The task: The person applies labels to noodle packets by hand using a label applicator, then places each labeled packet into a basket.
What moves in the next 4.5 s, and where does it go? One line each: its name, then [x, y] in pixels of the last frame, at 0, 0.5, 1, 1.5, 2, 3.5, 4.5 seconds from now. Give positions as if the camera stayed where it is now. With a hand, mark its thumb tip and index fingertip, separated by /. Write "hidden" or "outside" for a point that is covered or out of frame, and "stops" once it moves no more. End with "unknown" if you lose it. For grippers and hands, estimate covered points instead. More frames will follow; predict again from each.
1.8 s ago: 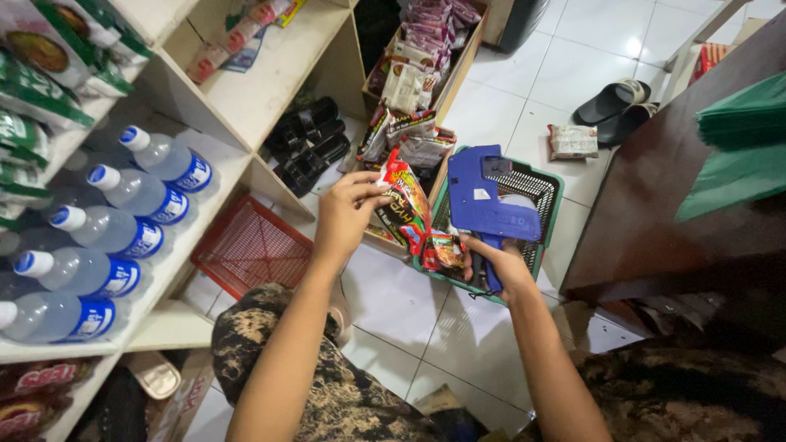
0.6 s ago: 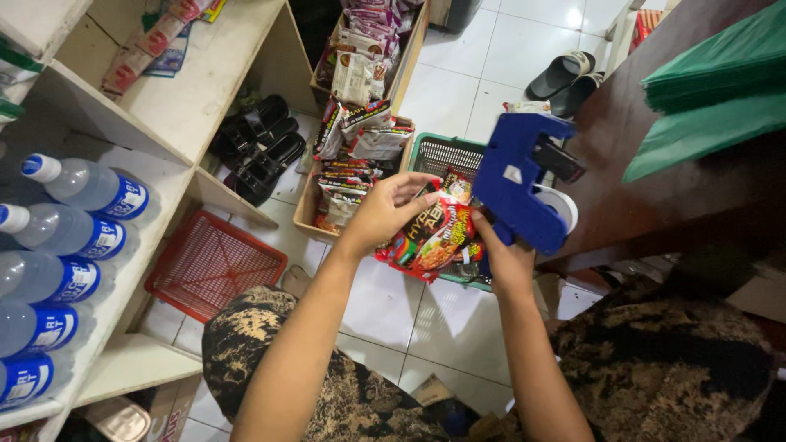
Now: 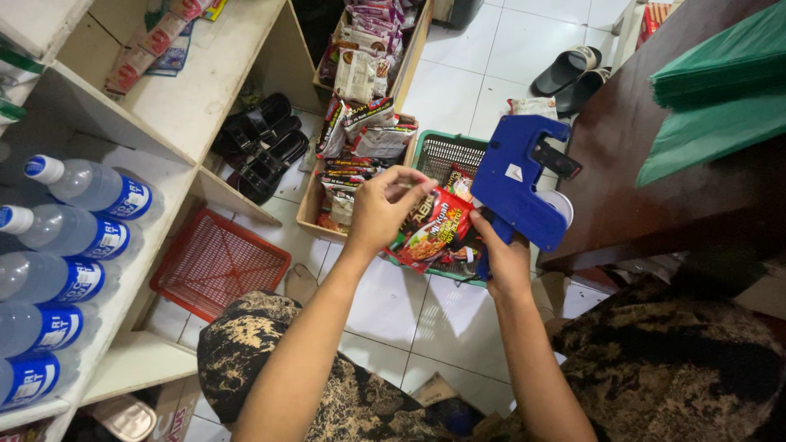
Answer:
blue price label gun: [518, 184] [499, 189] [552, 190] [539, 190] [467, 206] [423, 229] [524, 183]
red and black noodle packet: [432, 228] [447, 223] [456, 209] [444, 202] [373, 172] [346, 147] [437, 187]
left hand: [430, 184]/[427, 182] [454, 206]/[453, 200] [398, 168]/[398, 160] [400, 170]/[397, 168] [333, 135]/[339, 140] [293, 131]/[309, 115] [391, 155]/[405, 148]
right hand: [476, 216]/[486, 208] [464, 224]/[476, 214] [499, 217]/[504, 203] [493, 215]/[494, 203] [443, 242]/[449, 235] [414, 269]/[418, 263] [471, 219]/[483, 201]

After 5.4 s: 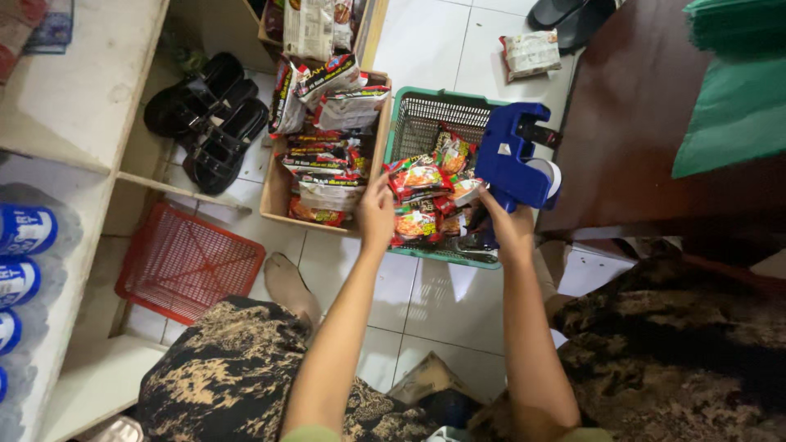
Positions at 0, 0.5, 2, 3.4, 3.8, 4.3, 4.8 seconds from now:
blue price label gun: [515, 160] [458, 170] [441, 180] [521, 172] [493, 173] [532, 135] [462, 168]
red and black noodle packet: [329, 194] [329, 194] [323, 207] [351, 226] [399, 262] [390, 174] [291, 150]
left hand: [388, 191]/[386, 175] [324, 198]/[323, 175] [305, 217]/[253, 173] [330, 189]/[329, 174] [413, 221]/[412, 218] [328, 200]/[341, 169] [242, 146]/[258, 145]
right hand: [484, 189]/[491, 189] [437, 208]/[446, 205] [418, 226]/[420, 225] [456, 216]/[470, 198] [425, 231]/[442, 206] [446, 167]/[453, 151] [421, 226]/[418, 213]

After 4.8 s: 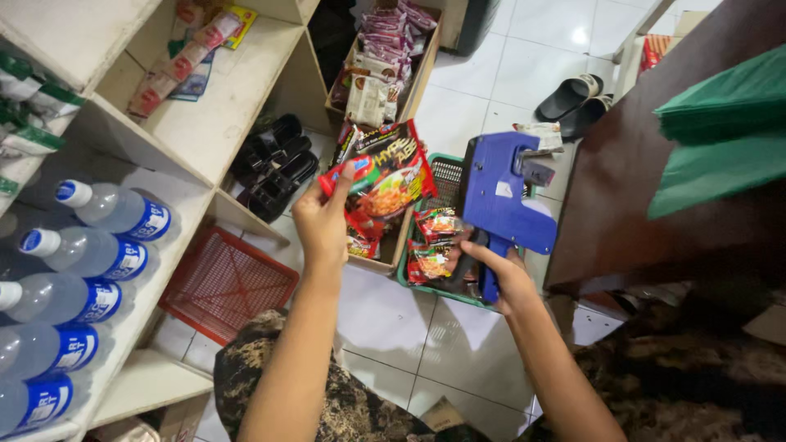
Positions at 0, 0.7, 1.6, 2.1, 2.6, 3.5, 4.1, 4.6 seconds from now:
blue price label gun: [504, 203] [477, 213] [474, 223] [460, 222] [454, 225] [449, 225] [456, 225] [450, 228]
red and black noodle packet: [383, 174] [392, 165] [387, 164] [401, 172] [397, 172] [391, 174] [403, 170] [398, 172]
left hand: [346, 169]/[351, 171] [347, 153]/[361, 138] [343, 153]/[360, 142] [368, 158]/[387, 153] [355, 161]/[377, 154] [348, 157]/[367, 153] [363, 159]/[387, 154] [356, 162]/[380, 156]
right hand: [468, 246]/[464, 238] [451, 255]/[455, 251] [448, 267]/[445, 269] [443, 259]/[443, 249] [439, 261]/[442, 272] [437, 265]/[438, 269] [442, 262]/[442, 259] [442, 265]/[442, 268]

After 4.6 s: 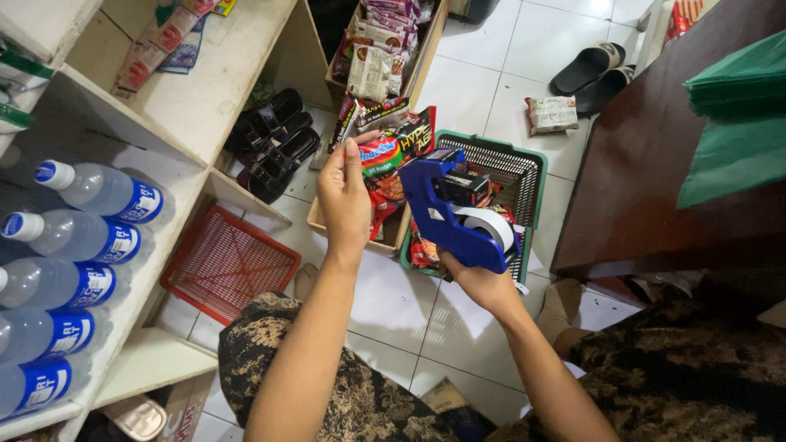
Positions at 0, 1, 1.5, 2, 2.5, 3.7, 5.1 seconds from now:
blue price label gun: [451, 214] [514, 149] [532, 147] [512, 172] [511, 194] [442, 207] [469, 202]
red and black noodle packet: [395, 155] [397, 172] [422, 170] [446, 209] [452, 214] [466, 193] hidden
red and black noodle packet: hidden hidden hidden [355, 192] [355, 192] [368, 211] [370, 174]
left hand: [350, 144]/[376, 138] [331, 144]/[361, 140] [405, 155]/[389, 131] [415, 212]/[413, 197] [416, 219]/[415, 201] [362, 211]/[340, 203] [356, 170]/[336, 157]
right hand: [442, 252]/[443, 255] [462, 193]/[477, 176] [476, 188]/[487, 177] [486, 206]/[494, 202] [494, 224]/[504, 220] [426, 239]/[431, 240] [454, 239]/[442, 241]

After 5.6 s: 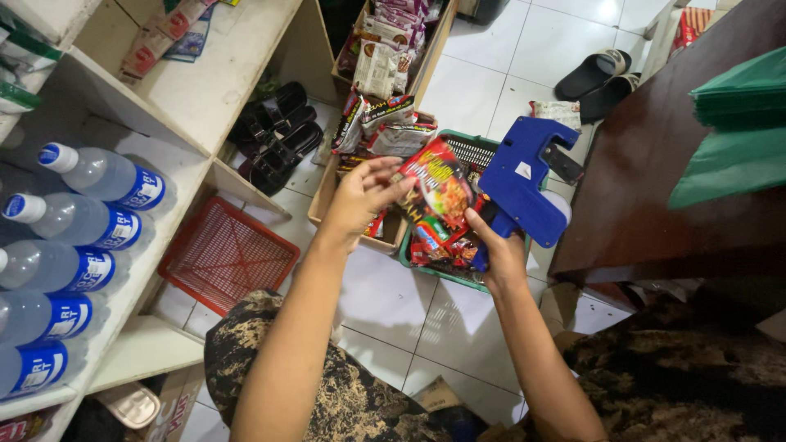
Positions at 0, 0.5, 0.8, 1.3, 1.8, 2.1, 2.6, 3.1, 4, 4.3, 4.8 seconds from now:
blue price label gun: [527, 182] [557, 180] [560, 174] [566, 179] [479, 198] [463, 200] [465, 201] [455, 207] [548, 165] [544, 133] [532, 165]
red and black noodle packet: [435, 194] [447, 209] [459, 210] [450, 173] [408, 138] [406, 142] [403, 142] [388, 142] [442, 145] [478, 153] [469, 191]
left hand: [407, 185]/[397, 163] [431, 215]/[425, 171] [446, 192]/[436, 167] [402, 141]/[406, 156] [362, 133]/[380, 136] [365, 138]/[382, 150] [361, 138]/[381, 140] [347, 135]/[371, 138] [376, 122]/[391, 128] [407, 131]/[417, 129] [420, 184]/[431, 193]
right hand: [470, 215]/[482, 198] [499, 207]/[508, 194] [499, 206]/[506, 189] [506, 203]/[514, 193] [451, 239]/[463, 236] [441, 239]/[448, 234] [448, 242]/[449, 242] [440, 251]/[441, 249] [491, 202]/[507, 184] [481, 174]/[503, 158] [497, 195]/[507, 190]

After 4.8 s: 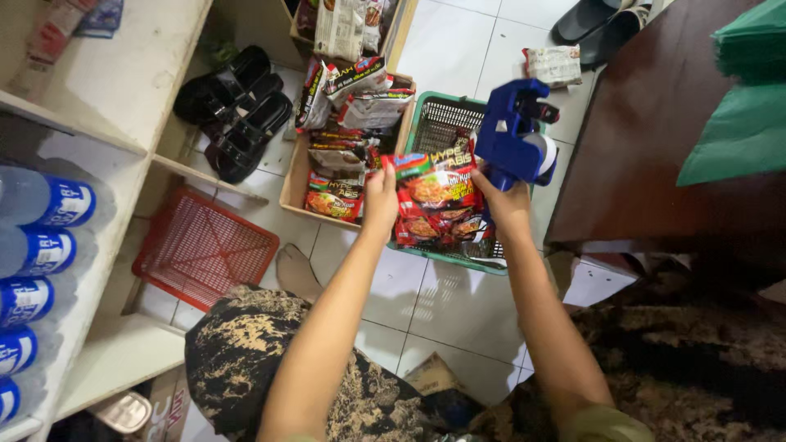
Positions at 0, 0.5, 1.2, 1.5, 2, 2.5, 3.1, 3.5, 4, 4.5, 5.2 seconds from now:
blue price label gun: [512, 135] [521, 137] [441, 172] [430, 167] [435, 163] [431, 173] [448, 193] [450, 197] [455, 193] [450, 196] [475, 189]
black and yellow noodle packet: [336, 161] [336, 161] [336, 161] [321, 157] [326, 172] [294, 187] [252, 198] [288, 184] [292, 182] [309, 176] [318, 175]
left hand: [391, 165]/[405, 173] [385, 187]/[377, 170] [344, 180]/[350, 151] [368, 169]/[351, 161] [345, 185]/[339, 180] [318, 171]/[283, 154] [280, 137]/[281, 147] [302, 130]/[303, 155] [304, 128]/[308, 153] [306, 126]/[313, 156] [315, 126]/[327, 142]
right hand: [475, 173]/[486, 165] [491, 171]/[497, 167] [424, 207]/[430, 201] [411, 204]/[416, 202] [415, 201]/[421, 199] [415, 217]/[423, 215] [437, 244]/[428, 253] [417, 243]/[423, 243] [425, 243]/[425, 242] [419, 241]/[421, 236] [438, 228]/[439, 230]

